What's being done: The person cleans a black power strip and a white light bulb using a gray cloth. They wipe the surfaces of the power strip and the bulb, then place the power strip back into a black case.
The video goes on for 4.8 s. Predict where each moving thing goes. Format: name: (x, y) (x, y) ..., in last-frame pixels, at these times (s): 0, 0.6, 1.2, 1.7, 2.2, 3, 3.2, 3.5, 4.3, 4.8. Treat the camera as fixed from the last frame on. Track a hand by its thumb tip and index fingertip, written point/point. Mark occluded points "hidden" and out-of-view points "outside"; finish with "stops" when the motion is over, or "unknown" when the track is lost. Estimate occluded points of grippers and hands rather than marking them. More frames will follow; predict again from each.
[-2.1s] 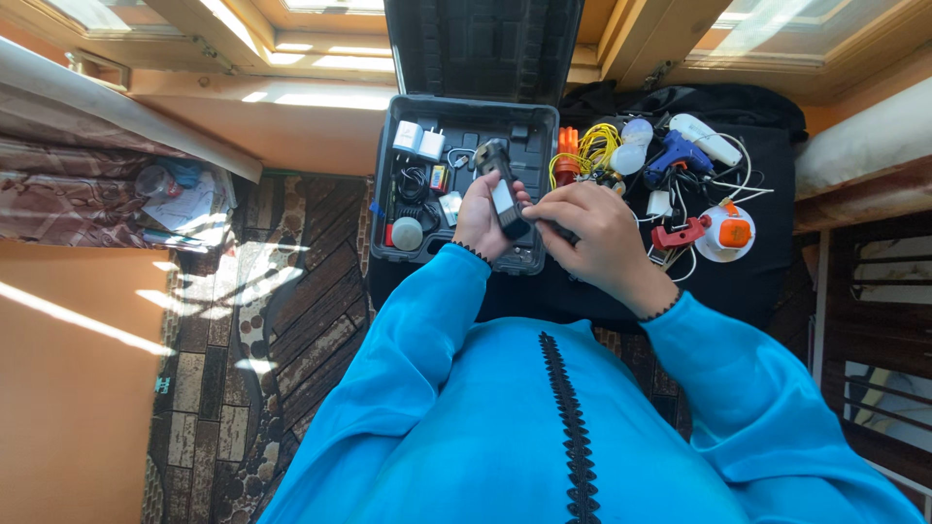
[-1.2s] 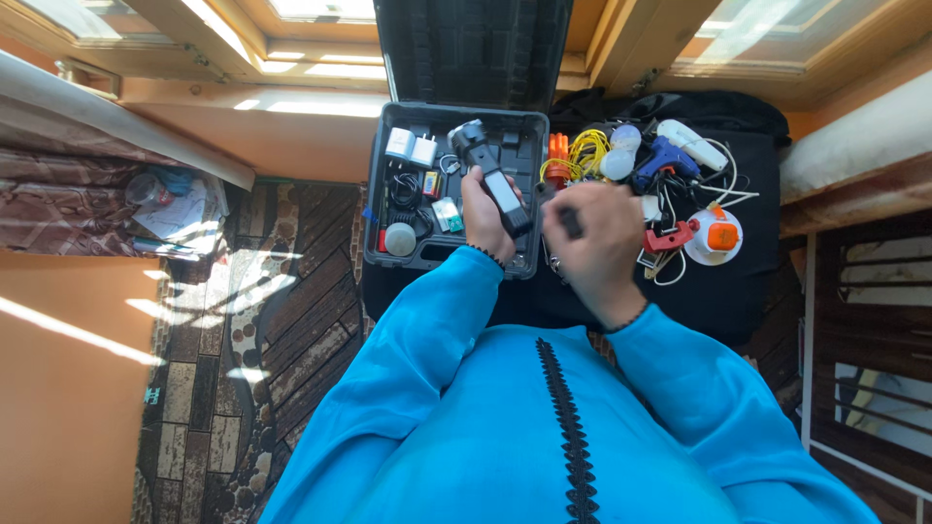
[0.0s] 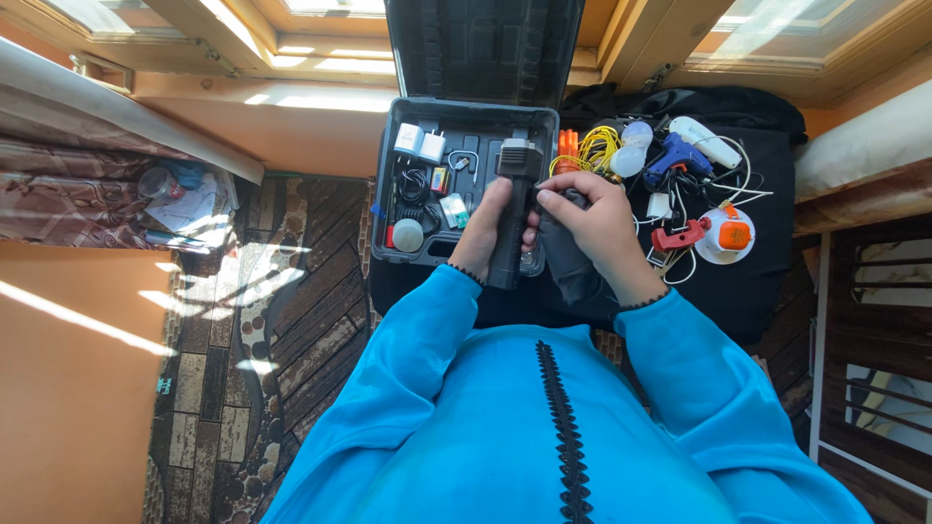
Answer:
gray cloth: (565, 252) (574, 254) (658, 241) (654, 252) (649, 256) (556, 219) (639, 198) (556, 229) (636, 240) (626, 238)
left hand: (500, 181)/(529, 190) (503, 182)/(528, 171) (501, 180)/(532, 186) (506, 199)/(530, 187) (515, 203)/(532, 190) (512, 199)/(531, 186) (513, 194)/(532, 184) (512, 194)/(528, 179) (514, 196)/(526, 185) (509, 200)/(523, 191)
right hand: (543, 199)/(544, 189) (546, 207)/(549, 188) (542, 225)/(539, 210) (539, 236)/(519, 205) (540, 235)/(530, 208) (534, 207)/(537, 198) (531, 213)/(532, 202) (529, 215)/(530, 201) (531, 229)/(523, 196) (525, 223)/(514, 197)

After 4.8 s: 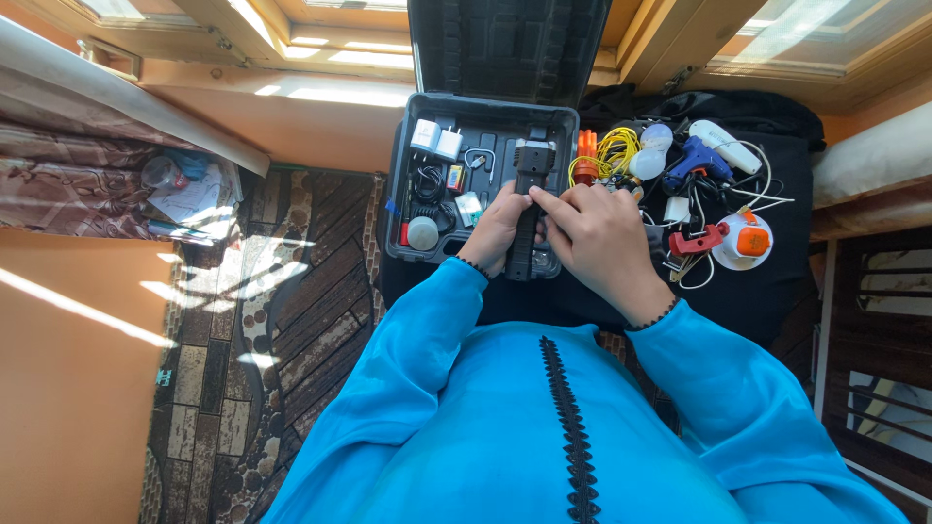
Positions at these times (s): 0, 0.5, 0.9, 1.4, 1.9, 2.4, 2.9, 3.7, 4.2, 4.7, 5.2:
black flashlight: (527, 208) (484, 213) (495, 146) (484, 120) (511, 130) stops
gray cloth: (652, 237) (617, 200) (599, 181) (585, 130) (580, 158) (598, 222) (665, 237) (758, 225) (682, 205) (646, 196) (622, 232)
white light bulb: (647, 163) (647, 163) (647, 163) (647, 163) (647, 163) (647, 163) (647, 163) (670, 177) (634, 192) (603, 191) (598, 170)
left hand: (526, 197)/(540, 188) (481, 200)/(487, 199) (461, 178)/(458, 169) (466, 176)/(461, 147) (463, 183)/(460, 155) (603, 222)/(595, 187) (648, 192)/(661, 189) (664, 163)/(670, 161) (619, 168)/(654, 172) (589, 160)/(617, 150) (570, 155)/(617, 164)
right hand: (547, 221)/(536, 193) (488, 263)/(512, 246) (517, 177)/(528, 158) (512, 135)/(518, 115) (564, 150)/(574, 138) (621, 186)/(608, 184) (674, 214)/(694, 191) (766, 200)/(793, 176) (669, 228)/(686, 177) (634, 210)/(642, 168) (617, 222)/(614, 185)

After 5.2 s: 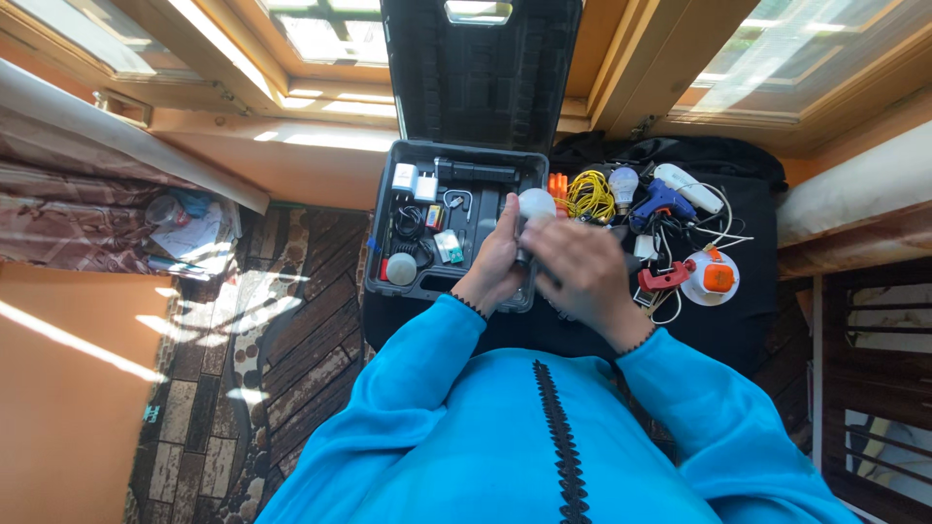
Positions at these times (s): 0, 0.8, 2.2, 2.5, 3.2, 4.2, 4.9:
gray cloth: (545, 271) (557, 229) (540, 246) (545, 233) (566, 219) (561, 269) (524, 251)
white light bulb: (534, 211) (541, 193) (526, 211) (531, 206) (536, 220) (555, 210) (535, 202)
left hand: (507, 198)/(553, 206) (497, 182)/(540, 186) (503, 192)/(539, 194) (521, 201)/(533, 192) (521, 209)/(538, 208) (534, 209)/(552, 210) (510, 197)/(530, 194)
right hand: (543, 261)/(532, 228) (546, 241)/(545, 202) (538, 254)/(536, 214) (537, 248)/(541, 207) (554, 239)/(560, 199) (561, 268)/(557, 234) (536, 256)/(531, 219)

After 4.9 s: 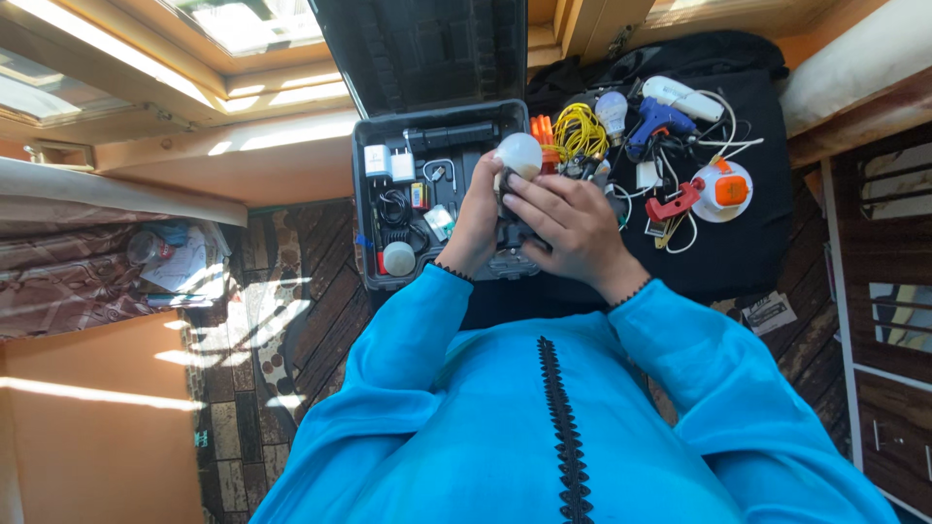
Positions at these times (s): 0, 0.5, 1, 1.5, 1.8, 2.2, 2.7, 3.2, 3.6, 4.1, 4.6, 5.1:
gray cloth: (518, 221) (540, 176) (524, 210) (520, 201) (518, 201) (527, 210) (537, 186) (528, 185) (532, 193) (548, 211) (556, 202) (562, 196)
white light bulb: (518, 159) (515, 177) (506, 172) (505, 163) (501, 162) (498, 172) (495, 188) (497, 176) (507, 167) (511, 170) (514, 167) (514, 177)
left hand: (490, 161)/(511, 151) (493, 153)/(525, 154) (479, 154)/(517, 157) (492, 150)/(520, 145) (479, 149)/(514, 147) (462, 148)/(509, 148) (478, 148)/(501, 172) (484, 126)/(499, 141) (482, 142)/(517, 158) (482, 143)/(510, 157) (483, 135)/(504, 149) (485, 134)/(499, 149)
right hand: (533, 222)/(518, 185) (529, 204)/(524, 163) (525, 210)/(511, 173) (521, 207)/(508, 170) (517, 205)/(504, 168) (527, 200)/(511, 166) (546, 193)/(507, 159) (536, 204)/(511, 165) (531, 208)/(514, 167) (544, 204)/(527, 141) (560, 182)/(519, 135) (559, 188)/(519, 144)

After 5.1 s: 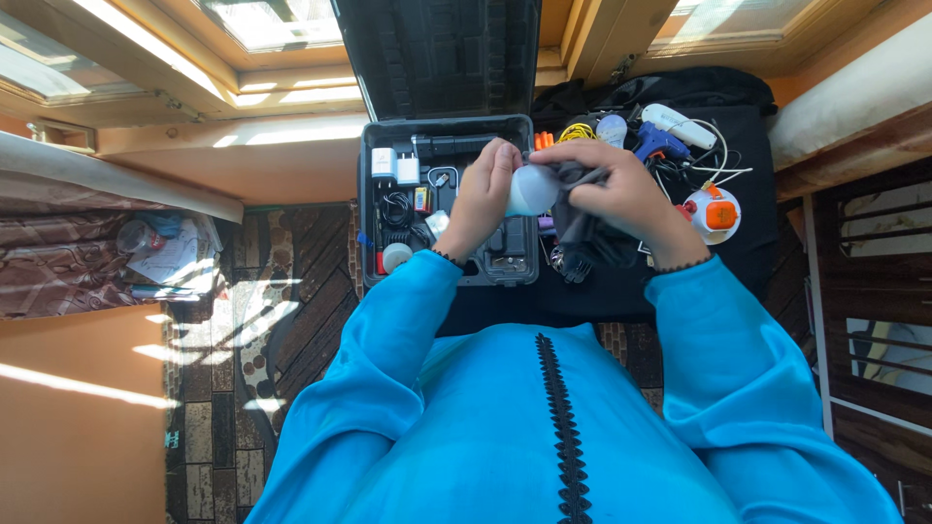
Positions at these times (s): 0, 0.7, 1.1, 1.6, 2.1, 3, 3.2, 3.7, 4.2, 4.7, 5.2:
gray cloth: (578, 211) (635, 209) (644, 206) (560, 231) (567, 206) (616, 220) (532, 230) (564, 237) (575, 245) (534, 165) (558, 222)
white light bulb: (530, 191) (538, 164) (538, 173) (534, 176) (525, 194) (506, 182) (501, 184) (513, 184) (515, 187) (512, 190) (530, 200)
left hand: (506, 147)/(518, 164) (507, 149)/(549, 157) (505, 151)/(554, 166) (507, 169)/(541, 149) (505, 173)/(536, 147) (501, 166)/(496, 159) (497, 165)/(483, 156) (507, 178)/(494, 163) (534, 200)/(515, 158) (528, 188)/(501, 174) (534, 192)/(528, 178)
right hand: (577, 202)/(541, 158) (545, 231)/(525, 195) (553, 233)/(528, 206) (553, 223)/(529, 199) (554, 216)/(538, 175) (530, 246)/(508, 214) (531, 232)/(518, 195) (552, 195)/(554, 166) (547, 220)/(547, 184) (529, 194)/(542, 146) (558, 172)/(562, 166)

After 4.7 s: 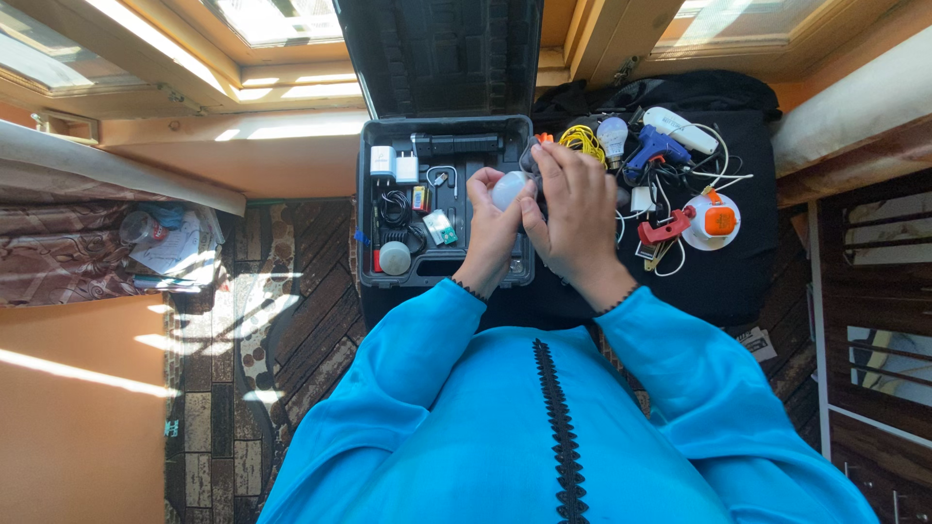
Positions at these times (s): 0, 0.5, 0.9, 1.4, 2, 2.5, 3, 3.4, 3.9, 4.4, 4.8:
gray cloth: (533, 167) (557, 225) (560, 179) (600, 186) (557, 236) (575, 248) (559, 247) (535, 237) (554, 209) (559, 246) (545, 212)
white light bulb: (511, 191) (529, 201) (530, 187) (530, 190) (536, 191) (530, 206) (521, 190) (504, 183) (513, 179) (520, 185) (510, 186)
left hand: (527, 189)/(501, 175) (533, 193)/(528, 179) (526, 181)/(524, 171) (495, 177)/(525, 180) (512, 181)/(538, 176) (517, 195)/(537, 180) (496, 176)/(520, 163) (511, 185)/(508, 168) (484, 181)/(501, 165) (498, 192)/(502, 168) (516, 195)/(509, 165)
right hand: (528, 196)/(542, 148) (558, 174)/(562, 168) (548, 185)/(569, 149) (577, 189)/(583, 160) (537, 234)/(533, 207) (564, 216)/(558, 191) (547, 220)/(550, 181) (527, 232)/(532, 195) (527, 213)/(552, 169) (539, 219)/(543, 165) (534, 223)/(532, 171)

